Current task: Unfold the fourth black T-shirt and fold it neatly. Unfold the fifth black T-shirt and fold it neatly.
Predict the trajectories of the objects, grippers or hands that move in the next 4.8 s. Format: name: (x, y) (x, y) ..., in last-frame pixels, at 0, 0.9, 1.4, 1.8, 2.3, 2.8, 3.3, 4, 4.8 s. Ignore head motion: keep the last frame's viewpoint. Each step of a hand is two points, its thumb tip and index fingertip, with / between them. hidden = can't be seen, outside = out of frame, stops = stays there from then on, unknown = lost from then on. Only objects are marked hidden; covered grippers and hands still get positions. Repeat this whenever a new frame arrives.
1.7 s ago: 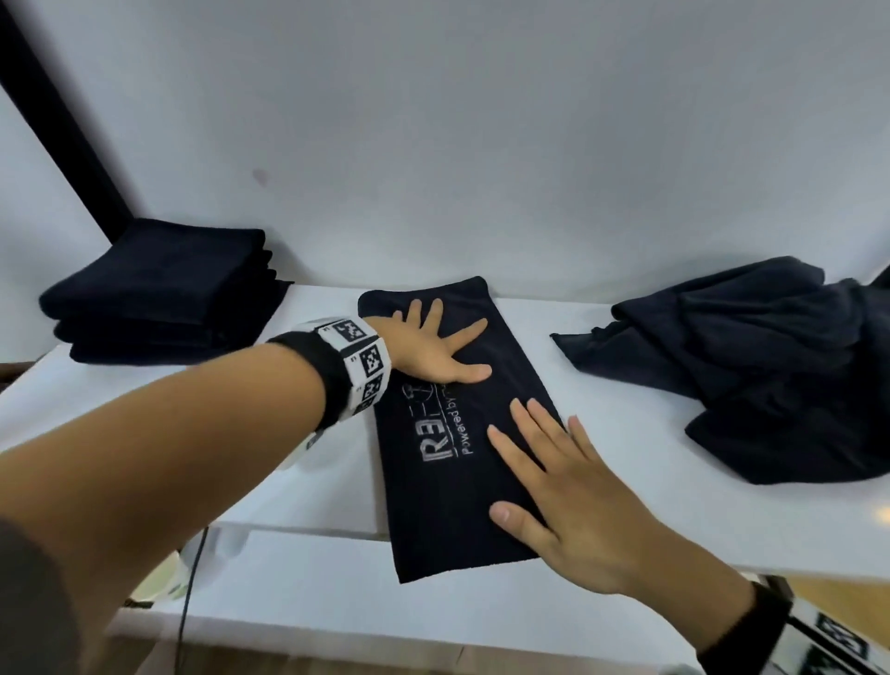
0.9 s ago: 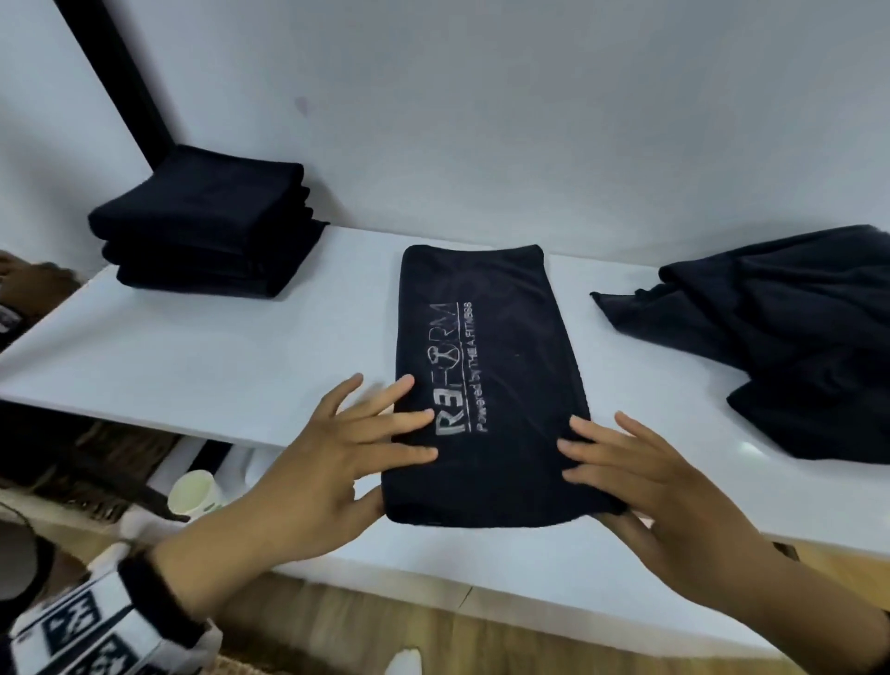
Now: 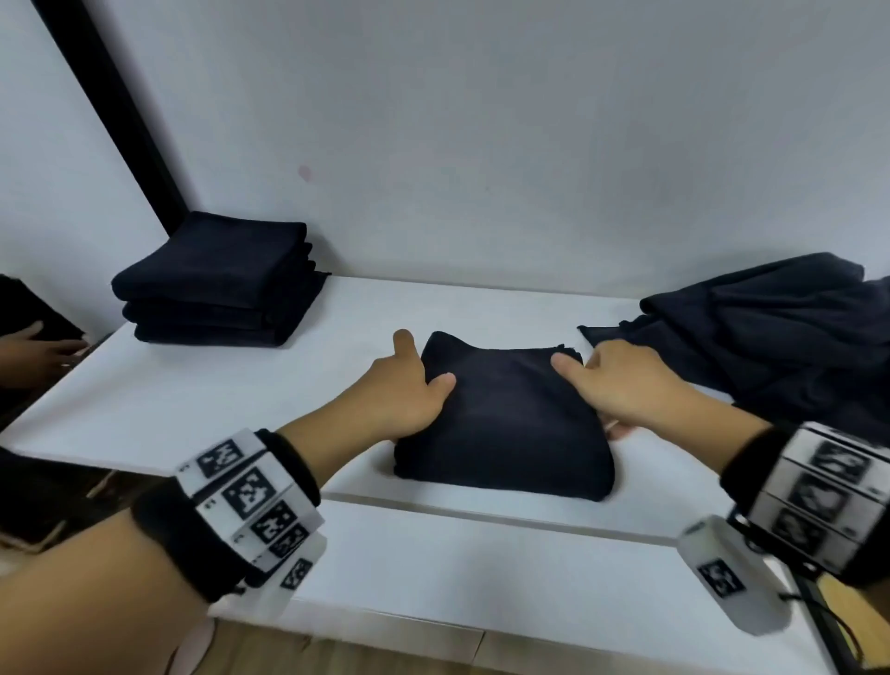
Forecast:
black cloth with white logo: (503, 418) (377, 286) (202, 239) (222, 243) (216, 250) stops
black cloth with white logo: (820, 383) (820, 383) (820, 383) (820, 383) (820, 383) (820, 383) (820, 383) (820, 383) outside
left hand: (449, 373)/(412, 350) (304, 262)/(334, 227) (145, 226)/(180, 195) (196, 218)/(192, 206) (224, 235)/(234, 215) (227, 238)/(233, 214) (218, 243)/(233, 227) (588, 342)/(587, 353) (872, 415)/(840, 412)
right hand: (552, 360)/(589, 396) (453, 238)/(446, 258) (237, 230)/(267, 220) (251, 242)/(299, 224) (222, 250)/(266, 228) (221, 251)/(264, 230) (257, 287)/(297, 266) (635, 417)/(636, 430) outside/(876, 417)

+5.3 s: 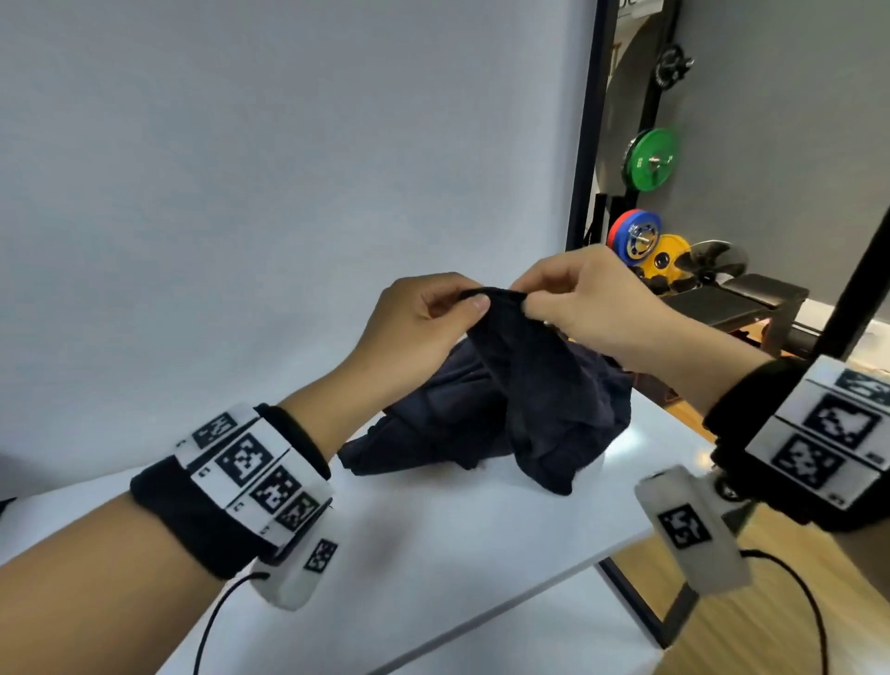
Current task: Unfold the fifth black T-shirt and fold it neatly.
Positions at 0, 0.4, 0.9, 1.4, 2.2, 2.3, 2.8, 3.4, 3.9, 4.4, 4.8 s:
black cloth with white logo: (545, 397) (543, 416) (536, 408) (402, 394) (272, 520) (268, 510) (288, 549) (236, 620) (223, 654) (209, 653) (163, 498)
left hand: (481, 302)/(495, 311) (454, 276)/(459, 280) (459, 284)/(479, 267) (254, 158)/(271, 129) (290, 477)/(297, 478) (305, 518)/(306, 514) (144, 624)/(144, 621) (195, 534)/(185, 525) (217, 499)/(209, 503) (234, 484)/(226, 471) outside
right hand: (529, 308)/(507, 310) (479, 293)/(477, 291) (543, 310)/(531, 305) (563, 292)/(565, 294) (310, 478)/(305, 468) (311, 544)/(295, 539) (433, 498)/(432, 494) (311, 435)/(283, 411) (246, 483)/(213, 478) (237, 478)/(225, 473) (359, 395)/(356, 394)

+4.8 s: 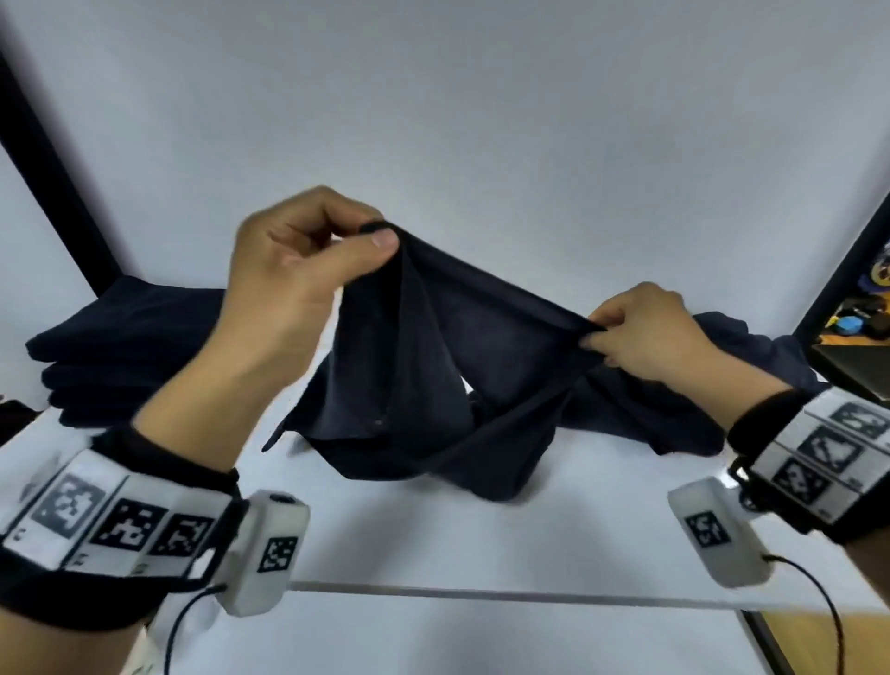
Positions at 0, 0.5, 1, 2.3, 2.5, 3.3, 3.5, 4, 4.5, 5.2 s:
black cloth with white logo: (445, 376) (436, 277) (407, 260) (370, 478) (371, 482) (391, 467) (393, 489) (423, 477) (432, 475) (432, 474)
left hand: (396, 249)/(391, 241) (186, 125)/(181, 133) (105, 69)/(101, 56) (134, 512)/(125, 539) (143, 455)/(145, 478) (230, 481)/(254, 455) (329, 486)/(322, 452) (369, 458)/(398, 391) (440, 438)/(447, 386) (487, 411)/(477, 367)
right hand: (583, 345)/(581, 342) (657, 107)/(651, 102) (656, 81)/(626, 101) (607, 562)/(594, 531) (566, 475)/(569, 466) (493, 514)/(481, 485) (487, 536)/(482, 535) (467, 539)/(505, 574) (519, 563)/(501, 560) (464, 562)/(470, 499)

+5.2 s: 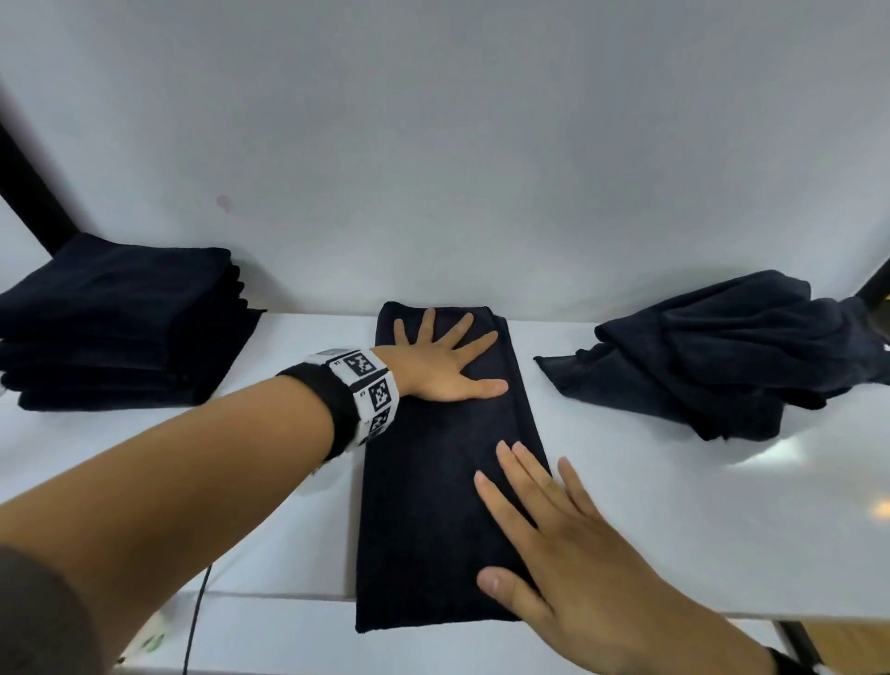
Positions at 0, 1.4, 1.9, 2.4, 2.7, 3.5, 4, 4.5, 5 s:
black cloth with white logo: (445, 466) (455, 455) (455, 543) (459, 474) (457, 454) (457, 448) (115, 211) (137, 284) (162, 278)
left hand: (505, 390)/(492, 337) (358, 614)/(413, 522) outside/(411, 665) (399, 449)/(385, 393) (389, 435)/(409, 393) (361, 425)/(355, 371) outside/(41, 134) (57, 226)/(83, 215) (100, 260)/(126, 245)
right hand: (485, 571)/(488, 492) (578, 562)/(504, 509) outside/(519, 669) (511, 417)/(493, 435) (510, 397)/(505, 422) (464, 398)/(458, 421) (141, 157)/(148, 168) (120, 252)/(142, 244) (106, 282)/(153, 251)

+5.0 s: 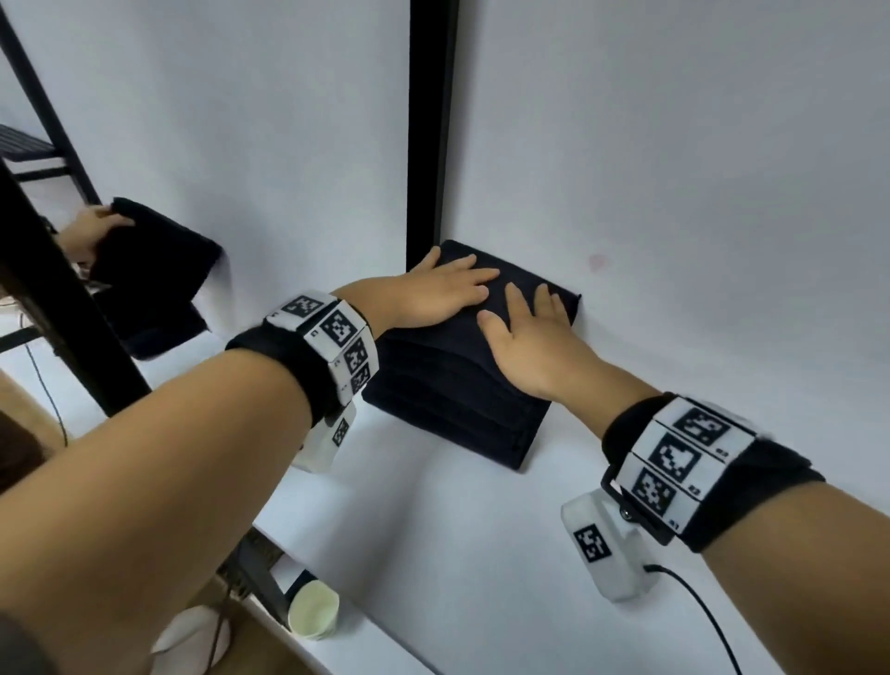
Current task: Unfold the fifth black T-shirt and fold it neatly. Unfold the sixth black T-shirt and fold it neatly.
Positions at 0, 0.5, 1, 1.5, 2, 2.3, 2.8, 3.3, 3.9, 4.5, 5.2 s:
left hand: (477, 287)/(486, 273) (487, 290)/(490, 269) (484, 297)/(475, 279) outside outside outside unknown
right hand: (481, 313)/(510, 287) (482, 312)/(509, 288) (532, 421)/(536, 370) outside outside unknown

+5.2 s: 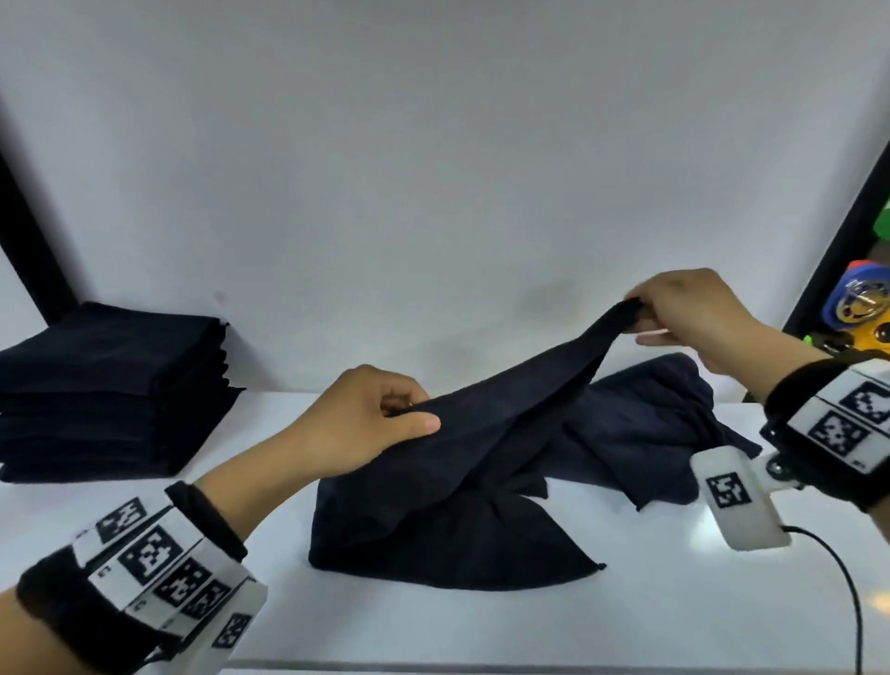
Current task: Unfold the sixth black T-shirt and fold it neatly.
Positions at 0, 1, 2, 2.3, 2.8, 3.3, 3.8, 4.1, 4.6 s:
black cloth with white logo: (452, 473) (428, 409) (381, 556) (399, 558) (414, 495) (375, 533) (368, 529) (376, 481) (316, 513)
left hand: (439, 421)/(439, 427) (409, 308)/(411, 317) (402, 518)/(389, 515) (419, 515)/(412, 467) (397, 414)/(389, 401) (362, 450)/(370, 424) (361, 443)/(359, 434) (306, 414)/(309, 400) (248, 414)/(249, 394)
right hand: (632, 302)/(618, 306) (527, 303)/(530, 300) (401, 497)/(387, 489) (416, 509)/(402, 505) (515, 381)/(509, 381) (384, 431)/(370, 439) (398, 449)/(371, 454) (505, 396)/(486, 404) (415, 480)/(405, 475)

